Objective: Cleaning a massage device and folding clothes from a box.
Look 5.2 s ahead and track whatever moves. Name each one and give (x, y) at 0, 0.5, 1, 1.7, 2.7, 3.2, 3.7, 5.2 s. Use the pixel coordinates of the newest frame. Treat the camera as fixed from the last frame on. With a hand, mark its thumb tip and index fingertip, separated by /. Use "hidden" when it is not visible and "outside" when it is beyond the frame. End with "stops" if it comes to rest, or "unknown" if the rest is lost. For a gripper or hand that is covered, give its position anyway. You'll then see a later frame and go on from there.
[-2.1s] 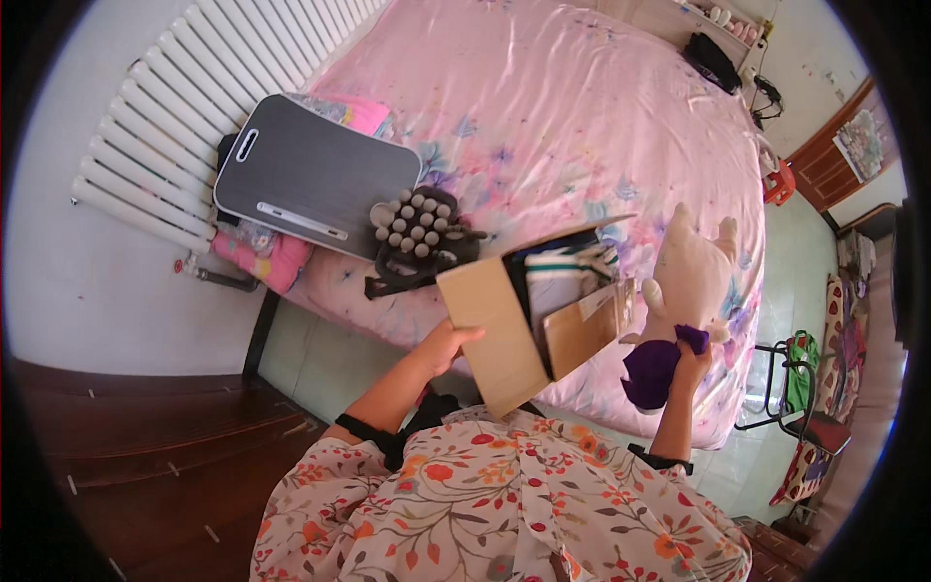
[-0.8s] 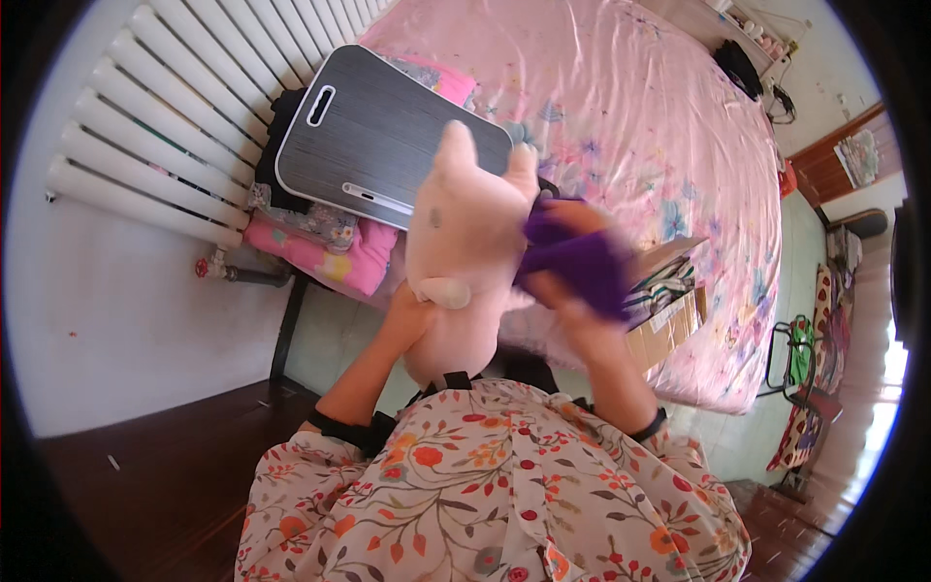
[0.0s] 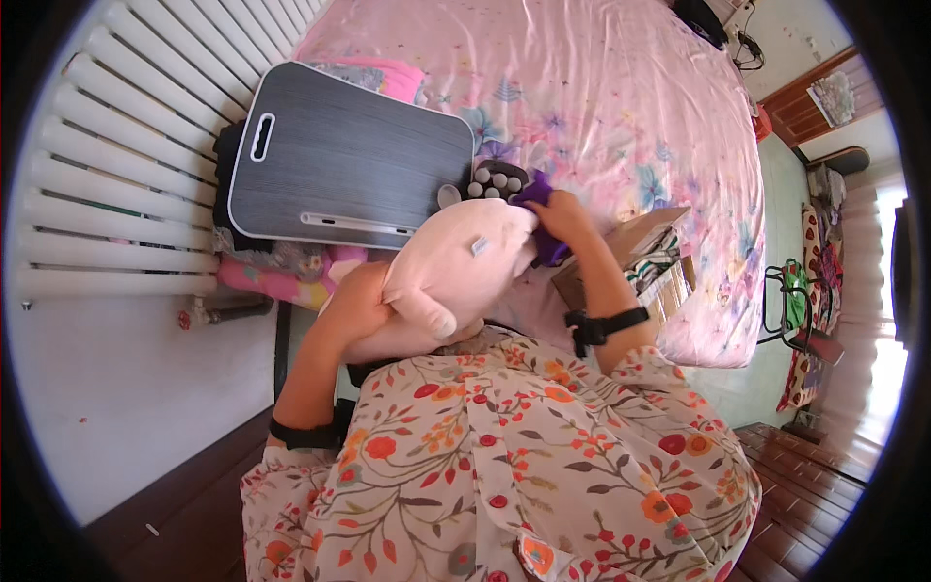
pale pink plush pig: (448, 276) (345, 225) (296, 140) (258, 34) (282, 57) stops
purple cloth: (544, 218) (492, 249) (416, 193) (355, 58) (366, 195) (504, 288) (503, 281) (566, 234)
left hand: (400, 295)/(409, 279) (350, 229)/(368, 215) (331, 156)/(341, 144) (202, 75)/(207, 68) (263, 127)/(251, 106) (357, 197)/(364, 172) (438, 231)/(447, 213) (617, 314)/(624, 294)
right hand: (526, 193)/(545, 196) (483, 255)/(488, 241) (398, 178)/(398, 147) (349, 49)/(332, 11) (364, 187)/(352, 161) (499, 256)/(516, 258) (515, 272)/(525, 260) (643, 332)/(646, 336)

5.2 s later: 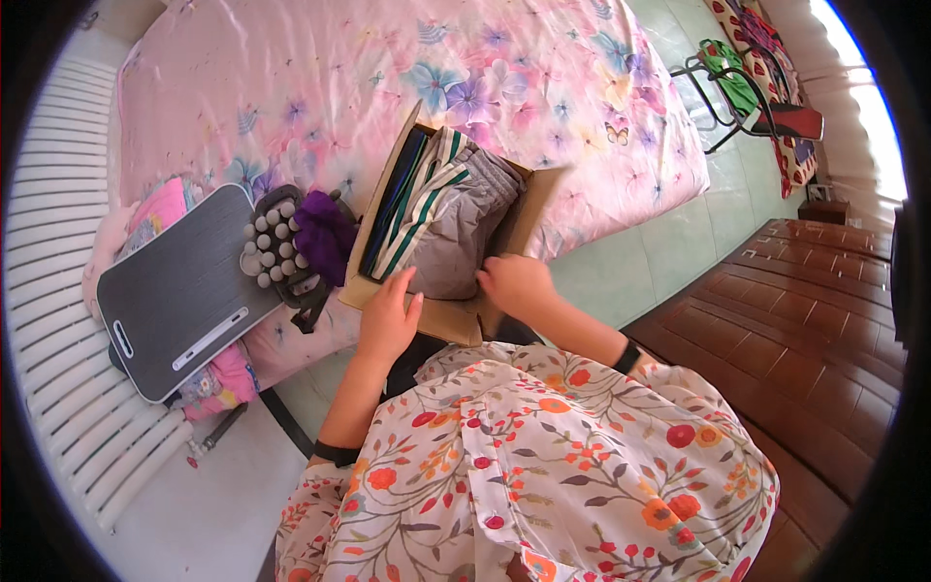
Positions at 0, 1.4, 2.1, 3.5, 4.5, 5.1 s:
brown cardboard box: (448, 226) (409, 241) stops
grey pants with green and white stripes: (451, 215) (418, 299) (392, 320) (362, 355) (643, 353) (702, 178)
left hand: (411, 291)/(405, 266) (379, 346)/(373, 321) (330, 383)/(334, 356) (219, 435)/(194, 398) (519, 380)/(489, 318) (623, 129)/(597, 119)
right hand: (485, 275)/(498, 273) (476, 273)/(488, 243) (380, 426)/(349, 380) (587, 250)/(601, 219) (717, 305)/(728, 280) (768, 184)/(770, 168)

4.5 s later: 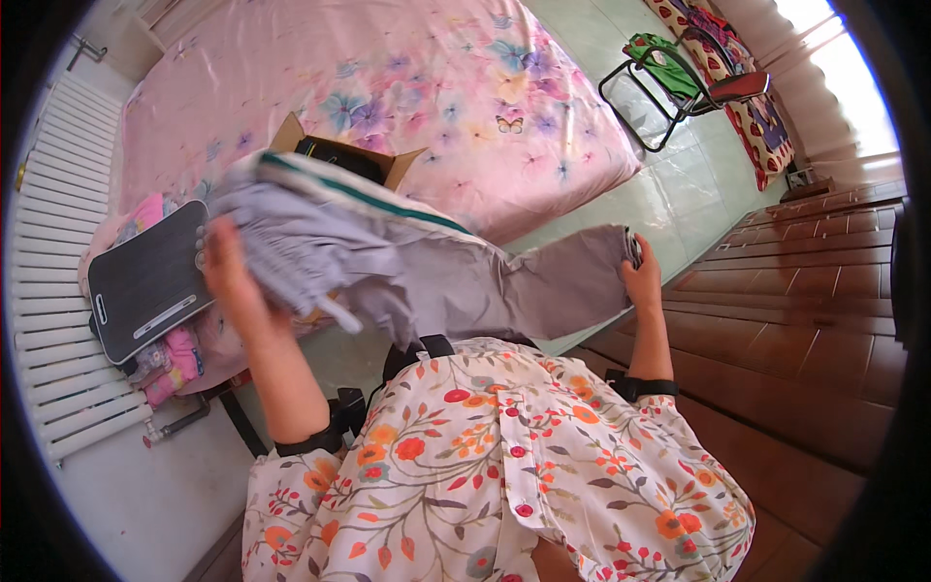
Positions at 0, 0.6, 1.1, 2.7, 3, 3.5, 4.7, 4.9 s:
grey pants with green and white stripes: (429, 269) (519, 114) (532, 65) (494, 129) (496, 127) (500, 134) (511, 130) (511, 123)
left hand: (218, 223)/(231, 202) (396, 82)/(394, 88) (392, 60)/(376, 75) (450, 185)/(423, 194) (437, 183)/(407, 187) (419, 205)/(418, 210) (478, 109)/(475, 102) (473, 96)/(468, 91)
right hand: (625, 261)/(634, 231) (657, 114)/(655, 98) (628, 66)/(624, 52) (594, 94)/(592, 94) (587, 96)/(587, 98) (615, 99)/(617, 102) (622, 109)/(622, 117) (621, 111)/(624, 118)

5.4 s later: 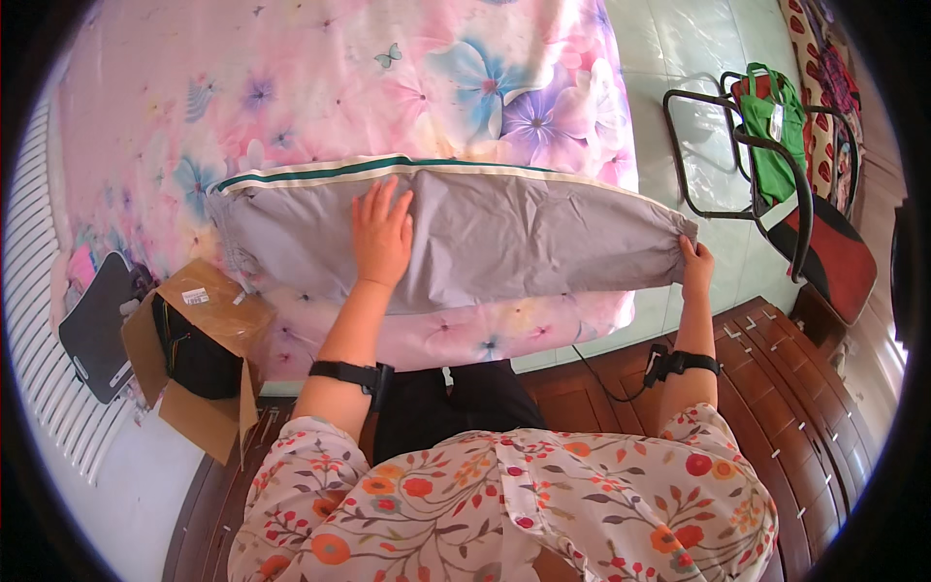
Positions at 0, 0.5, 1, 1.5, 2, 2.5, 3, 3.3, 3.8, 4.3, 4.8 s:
grey pants with green and white stripes: (451, 233) (471, 229) (436, 236) (384, 227) (375, 230) (455, 228) (466, 222) (440, 220) (424, 201) (375, 179) (375, 179)
left hand: (406, 214)/(405, 191) (294, 234)/(256, 228) (251, 246)/(241, 249) (255, 246)/(264, 241) (270, 262)/(263, 241) (433, 307)/(438, 269) (392, 264)/(370, 246) (351, 266)/(354, 261) (367, 270)/(365, 270) (211, 379)/(195, 370) (228, 363)/(220, 351)
right hand: (684, 232)/(685, 237) (724, 249)/(730, 258) (695, 241)/(695, 241) (402, 257)/(427, 233) (432, 250)/(432, 219) (543, 222)/(540, 207) (527, 234)/(576, 209) (500, 227)/(547, 185) (477, 215)/(499, 162) (433, 270)/(434, 246) (210, 333)/(213, 294)

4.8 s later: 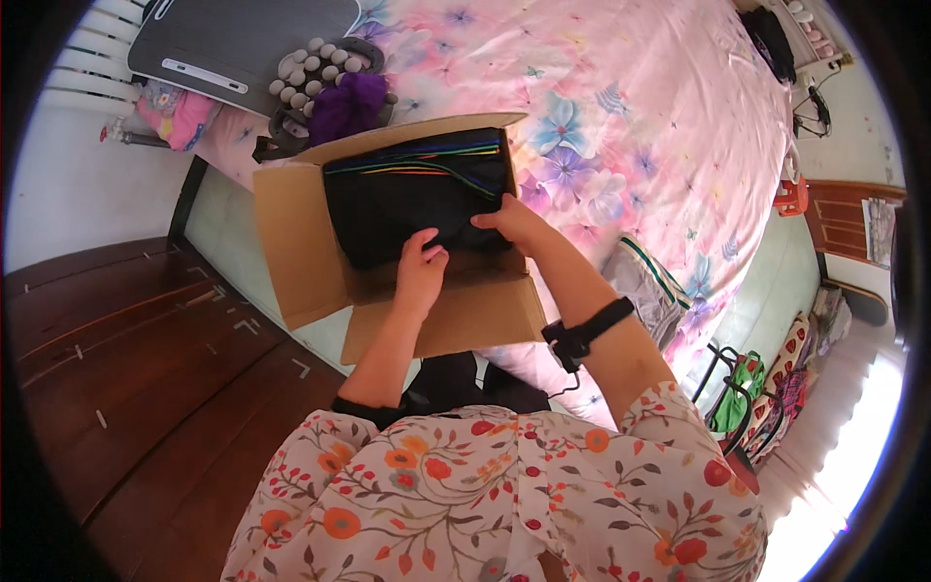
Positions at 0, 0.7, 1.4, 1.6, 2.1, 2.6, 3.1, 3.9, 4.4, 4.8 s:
black pants with rainbow stripes: (415, 196) (399, 203) (432, 258) (556, 321) (634, 347) (611, 343) (635, 345) (648, 336) (636, 331) (623, 327)
left hand: (443, 249)/(435, 228) (339, 221)/(330, 213) (269, 271)/(271, 239) (428, 313)/(419, 274) (574, 326)/(566, 305) (571, 349)/(565, 324) (575, 317)/(551, 306) (534, 283)/(503, 275) (537, 301)/(524, 289) (614, 332)/(603, 300)
right hand: (475, 214)/(496, 193) (469, 205)/(486, 181) (606, 265)/(617, 228) (700, 338)/(715, 312) (694, 365)/(714, 354) (589, 336)/(626, 318) (682, 368)/(682, 354) (708, 379)/(711, 376) (681, 355)/(689, 353) (609, 342)/(617, 329)

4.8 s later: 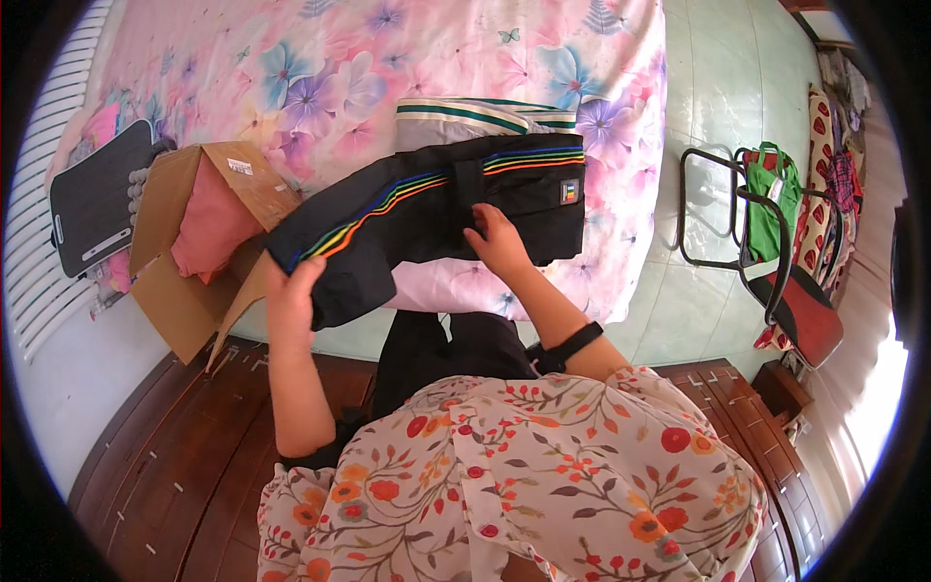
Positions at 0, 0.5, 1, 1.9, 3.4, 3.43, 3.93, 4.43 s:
black pants with rainbow stripes: (436, 211) (478, 197) (480, 197) (475, 151) (370, 265) stops
pink buttoned shirt: (212, 221) (212, 221) (212, 221) (212, 221) (246, 205) (243, 206) (220, 282) (459, 383)
left hand: (316, 254)/(305, 223) (535, 269)/(529, 217) (419, 218)/(419, 185) (403, 174)/(374, 154) (208, 233)/(215, 235) (205, 233)/(213, 234) (215, 363)/(187, 325) (351, 473)/(353, 423)
right hand: (469, 229)/(475, 206) (546, 192)/(542, 189) (551, 207)/(566, 202) (578, 173)/(598, 163) (435, 270)/(435, 232) (433, 272)/(431, 236) (201, 411)/(191, 318) (486, 489)/(487, 432)

